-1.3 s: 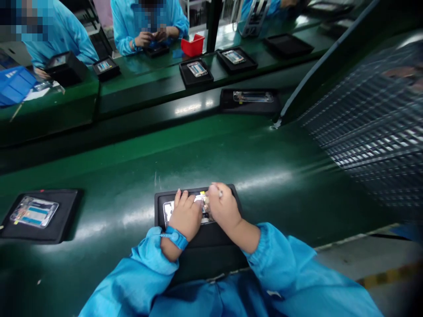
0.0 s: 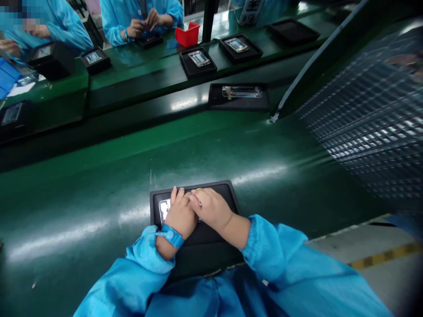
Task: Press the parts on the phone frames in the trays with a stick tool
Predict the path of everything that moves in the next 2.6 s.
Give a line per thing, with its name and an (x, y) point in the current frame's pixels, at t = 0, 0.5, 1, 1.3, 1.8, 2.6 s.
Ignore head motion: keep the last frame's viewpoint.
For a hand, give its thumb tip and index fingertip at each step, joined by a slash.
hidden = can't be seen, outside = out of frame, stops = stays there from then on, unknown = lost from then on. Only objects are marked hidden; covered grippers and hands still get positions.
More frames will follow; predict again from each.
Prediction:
thin stick tool: (198, 202) (215, 186) (214, 185) (213, 186) (212, 189) (202, 198)
left hand: (192, 206)/(199, 196) (194, 202)/(197, 199) (193, 197)/(195, 195) (193, 200)/(195, 198) (200, 209)/(199, 204) (203, 213)/(203, 201)
right hand: (191, 196)/(189, 198) (220, 178)/(216, 181) (216, 180)/(214, 180) (215, 183)/(213, 180) (208, 191)/(207, 184) (198, 194)/(194, 196)

